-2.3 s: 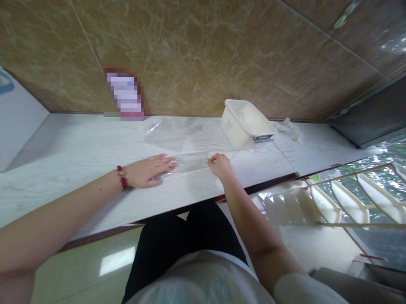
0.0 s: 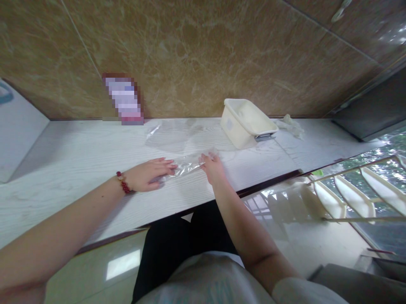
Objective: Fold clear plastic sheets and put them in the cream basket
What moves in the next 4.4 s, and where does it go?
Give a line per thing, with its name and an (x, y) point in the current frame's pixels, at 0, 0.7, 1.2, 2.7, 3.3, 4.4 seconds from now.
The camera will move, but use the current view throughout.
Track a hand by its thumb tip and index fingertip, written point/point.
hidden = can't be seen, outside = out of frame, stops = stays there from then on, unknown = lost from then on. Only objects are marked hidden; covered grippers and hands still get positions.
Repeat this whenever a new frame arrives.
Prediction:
clear plastic sheet: (187, 165) (171, 167) (162, 167) (163, 171) (158, 172) (168, 168)
left hand: (162, 184)/(176, 175) (160, 180)/(170, 170) (158, 165)/(156, 154) (155, 182)/(148, 183) (147, 164)/(144, 167) (162, 177)/(164, 163)
right hand: (204, 156)/(205, 151) (187, 173)/(177, 152) (183, 174)/(171, 160) (180, 176)/(166, 169) (178, 177)/(166, 170) (172, 179)/(166, 168)

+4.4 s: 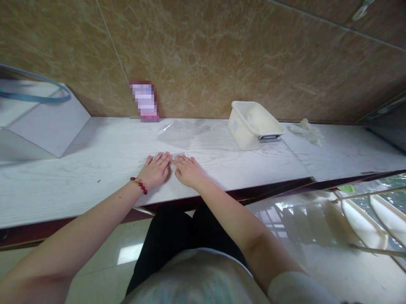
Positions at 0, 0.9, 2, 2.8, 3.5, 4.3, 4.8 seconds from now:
clear plastic sheet: (173, 160) (171, 160) (176, 161) (174, 160) (178, 155) (187, 143) (184, 140)
right hand: (175, 170)/(172, 160) (173, 164)/(176, 153) (184, 159)/(188, 158) (185, 150)/(186, 150) (181, 142)/(181, 142) (187, 140)/(190, 143) (187, 137)/(189, 140)

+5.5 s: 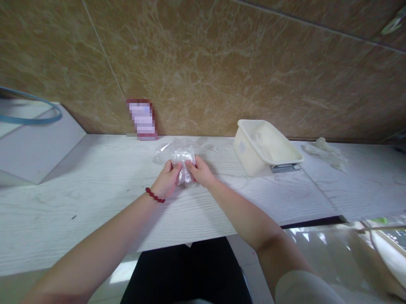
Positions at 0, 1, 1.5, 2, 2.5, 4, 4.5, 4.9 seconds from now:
left hand: (184, 162)/(179, 165) (186, 167)/(184, 163) (186, 166)/(184, 161) (187, 168)/(188, 163) (181, 172)/(177, 167) (175, 161)/(175, 165) (176, 158)/(177, 165) (175, 158)/(174, 162)
right hand: (184, 162)/(188, 164) (180, 171)/(184, 164) (184, 164)/(187, 163) (185, 164)/(187, 164) (188, 164)/(190, 167) (192, 161)/(190, 165) (189, 160)/(190, 157) (189, 156)/(188, 164)

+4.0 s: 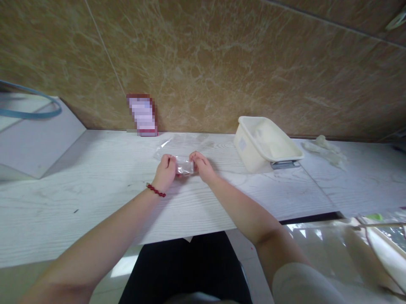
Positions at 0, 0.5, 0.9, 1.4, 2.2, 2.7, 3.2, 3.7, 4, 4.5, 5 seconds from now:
clear plastic sheet: (184, 165) (183, 164) (184, 163) (183, 161) (185, 159) (188, 154) (190, 157) (189, 152) (190, 151) (223, 128) (255, 134)
left hand: (175, 157)/(175, 161) (177, 154)/(177, 161) (176, 154)/(175, 158) (173, 153)/(174, 159) (182, 155)/(185, 154) (180, 153)/(185, 151) (185, 160)/(187, 157) (189, 164)/(186, 152) (189, 165)/(183, 149) (186, 160)/(182, 151) (187, 161)/(184, 154)
right hand: (193, 157)/(190, 161) (190, 156)/(190, 153) (190, 153)/(188, 160) (191, 151)/(191, 158) (187, 157)/(190, 157) (193, 151)/(195, 152) (194, 150)/(198, 153) (192, 153)/(195, 153) (196, 151)/(197, 151) (232, 130)/(232, 129) (260, 127)/(260, 124)

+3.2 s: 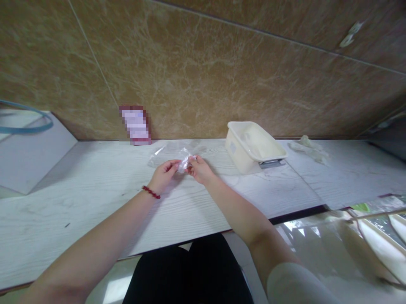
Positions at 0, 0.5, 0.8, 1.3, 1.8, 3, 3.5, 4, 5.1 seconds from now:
clear plastic sheet: (184, 162) (182, 157) (183, 157) (213, 133) (244, 137) hidden hidden (246, 147) hidden
left hand: (179, 166)/(181, 163) (183, 169)/(179, 158) (183, 170)/(177, 155) (180, 165)/(176, 157) (181, 166)/(178, 160) (181, 168)/(181, 164) (181, 168)/(182, 166) stops
right hand: (188, 156)/(192, 158) (185, 159)/(188, 159) (189, 156)/(191, 156) (221, 135)/(221, 134) (248, 131)/(247, 128) unknown

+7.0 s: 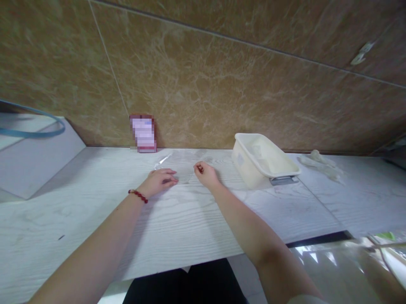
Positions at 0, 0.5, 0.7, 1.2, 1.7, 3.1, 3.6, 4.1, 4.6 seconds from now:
left hand: (176, 182)/(176, 183) (176, 178)/(177, 180) (175, 177)/(175, 179) (176, 179)/(176, 179) (177, 182)/(176, 176) (159, 171)/(154, 163) (157, 170)/(152, 164) (159, 169)/(158, 167) (171, 171)/(170, 170)
right hand: (195, 168)/(194, 169) (192, 178)/(190, 177) (191, 177)/(189, 175) (186, 178)/(184, 176) (187, 175)/(186, 176) (190, 170)/(190, 170) (192, 168)/(193, 168) (193, 170)/(192, 169) (190, 173)/(190, 162)

